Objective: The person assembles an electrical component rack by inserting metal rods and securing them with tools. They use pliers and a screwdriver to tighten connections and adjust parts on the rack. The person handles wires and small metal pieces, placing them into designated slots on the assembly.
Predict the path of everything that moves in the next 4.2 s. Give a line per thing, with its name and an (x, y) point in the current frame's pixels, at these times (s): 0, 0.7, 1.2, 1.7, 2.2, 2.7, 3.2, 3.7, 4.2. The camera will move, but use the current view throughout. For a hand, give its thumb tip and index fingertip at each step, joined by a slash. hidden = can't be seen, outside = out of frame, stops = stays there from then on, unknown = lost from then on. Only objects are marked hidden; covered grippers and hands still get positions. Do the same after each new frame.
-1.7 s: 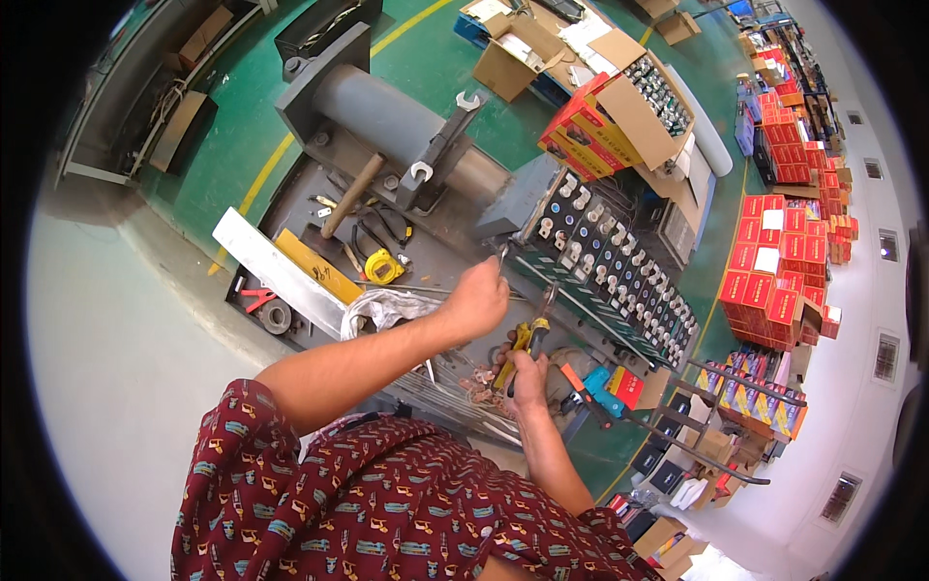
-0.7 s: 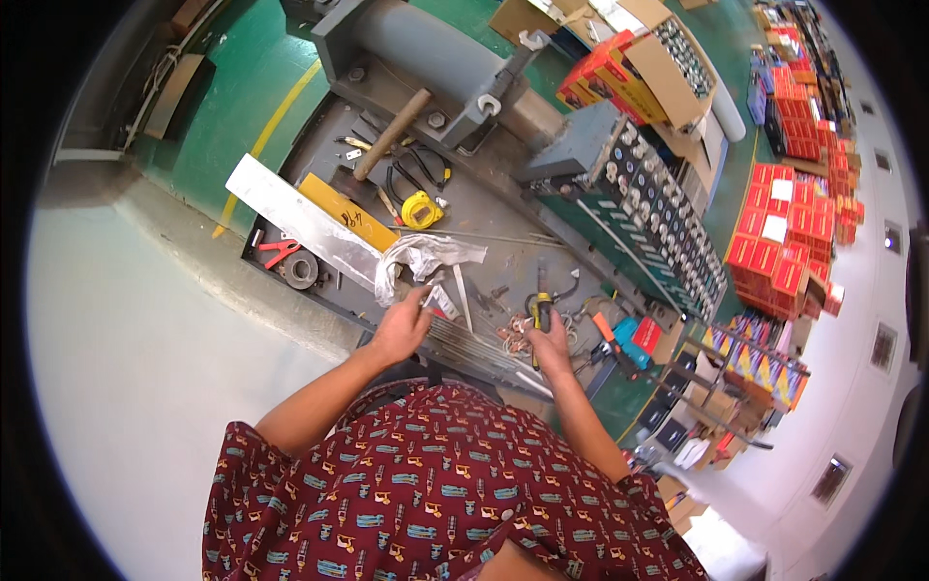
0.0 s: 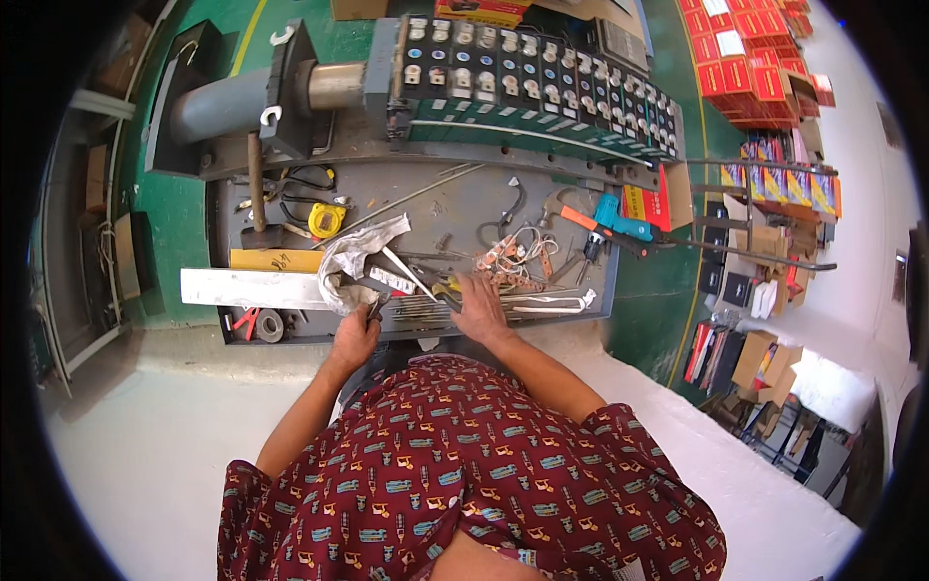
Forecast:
silver open-end wrench: (373, 309) (409, 307) (425, 314) (342, 294) (350, 270) (385, 208) (414, 232) (440, 253) (440, 253)
long threaded metal rod: (399, 202) (399, 202) (399, 202) (399, 202) (399, 202) (399, 202) (399, 202) (403, 198) (440, 213)
left hand: (374, 320)/(372, 317) (409, 318)/(401, 314) (431, 319)/(417, 321) (354, 298)/(347, 299) (367, 266)/(366, 274) (395, 201)/(397, 209) (419, 256)/(421, 245) (394, 213)/(394, 204) (395, 228)/(394, 222)
right hand: (455, 310)/(462, 271) (527, 289)/(526, 283) (553, 284)/(552, 281) (533, 278)/(531, 278) (520, 292)/(518, 291) (516, 295)/(515, 294) (503, 306)/(501, 305) (523, 318)/(521, 315) (502, 259)/(493, 260)

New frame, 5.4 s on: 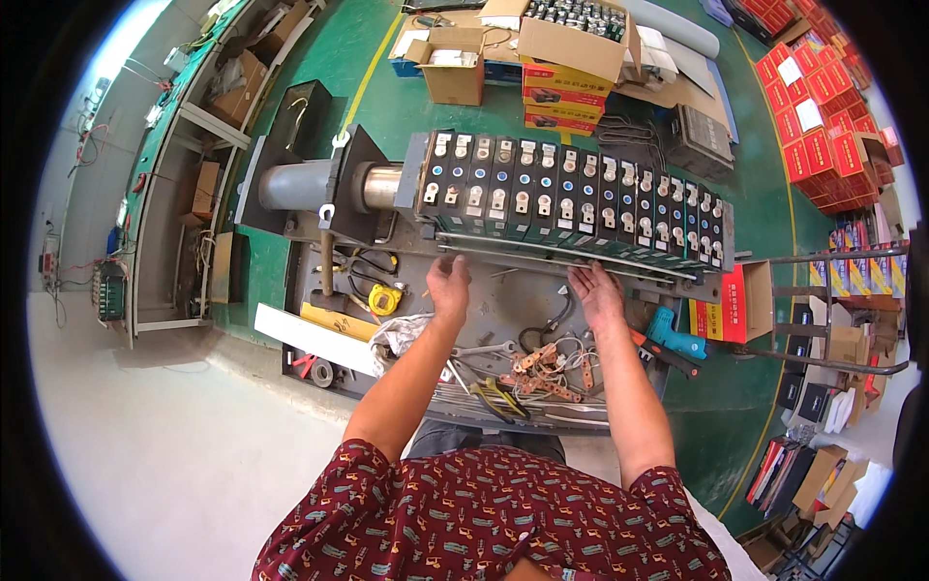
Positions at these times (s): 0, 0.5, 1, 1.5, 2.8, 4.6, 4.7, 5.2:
long threaded metal rod: (559, 263) (570, 263) (564, 260) (564, 262) (528, 314) (560, 276) stops
left hand: (464, 257)/(462, 257) (435, 241)/(429, 239) (423, 235)/(421, 237) (425, 233)/(423, 239) (434, 295)/(439, 286) (425, 268)/(427, 274) (425, 268)/(427, 274) (427, 260)/(429, 268)
right hand: (597, 263)/(590, 263) (585, 260)/(581, 259) (577, 254)/(570, 252) (575, 253)/(570, 254) (623, 316)/(618, 305) (574, 274)/(572, 273) stops

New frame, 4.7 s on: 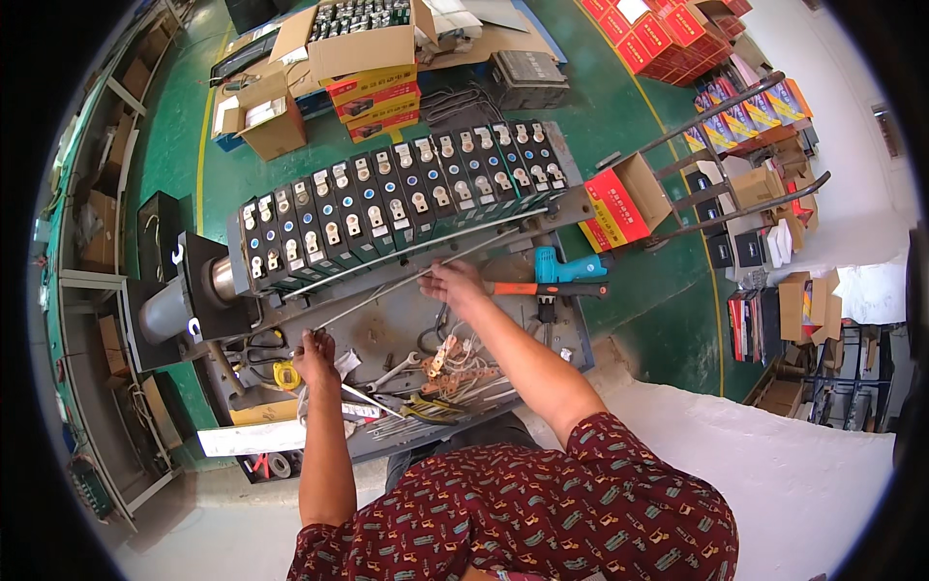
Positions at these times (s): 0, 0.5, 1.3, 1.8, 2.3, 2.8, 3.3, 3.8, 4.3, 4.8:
long threaded metal rod: (412, 277) (411, 275) (429, 256) (429, 258) (427, 260) (418, 263) (411, 265) (425, 258) (399, 265) (409, 257)
left hand: (305, 330)/(310, 334) (301, 323)/(307, 329) (324, 292)/(331, 298) (327, 294)/(334, 298) (323, 297)/(330, 299) (305, 300)/(309, 300) (281, 305)/(282, 310) (273, 307)/(277, 317) (272, 315)/(273, 313) (417, 428)/(425, 397)
right hand: (434, 265)/(432, 265) (433, 263)/(433, 264) (458, 243)/(458, 243) (461, 243)/(457, 245) (456, 243)/(453, 246) (449, 249)/(448, 249) (513, 248)/(511, 243) (516, 233)/(510, 226) (529, 253)/(523, 253) (524, 370)/(523, 364)

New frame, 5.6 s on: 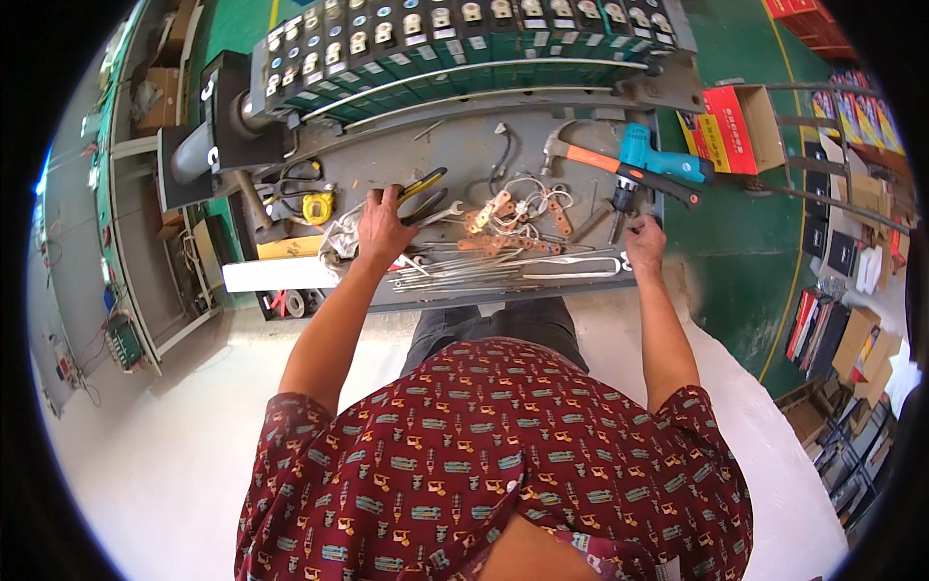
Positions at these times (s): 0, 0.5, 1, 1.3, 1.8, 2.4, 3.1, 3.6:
bent white strip: (530, 261) (496, 268) (465, 192) (459, 217) (429, 237) (463, 214) (494, 237) (488, 233)
crumpled white rag: (344, 240) (344, 240) (358, 213) (366, 215) (326, 253) (347, 249) (395, 249) (395, 249)
left hand: (412, 226)/(399, 189) (402, 271)/(407, 257) (362, 236)/(353, 220) (365, 253)/(358, 235) (316, 277)/(315, 270) (335, 281)/(331, 267) (343, 248)/(339, 253) (358, 250)/(349, 243)
right hand: (628, 230)/(635, 226) (620, 235)/(625, 230) (550, 205)/(540, 204) (503, 232)/(501, 233) (401, 274)/(399, 253) (457, 230)/(455, 215) (527, 241)/(545, 238) (523, 242)/(537, 237)

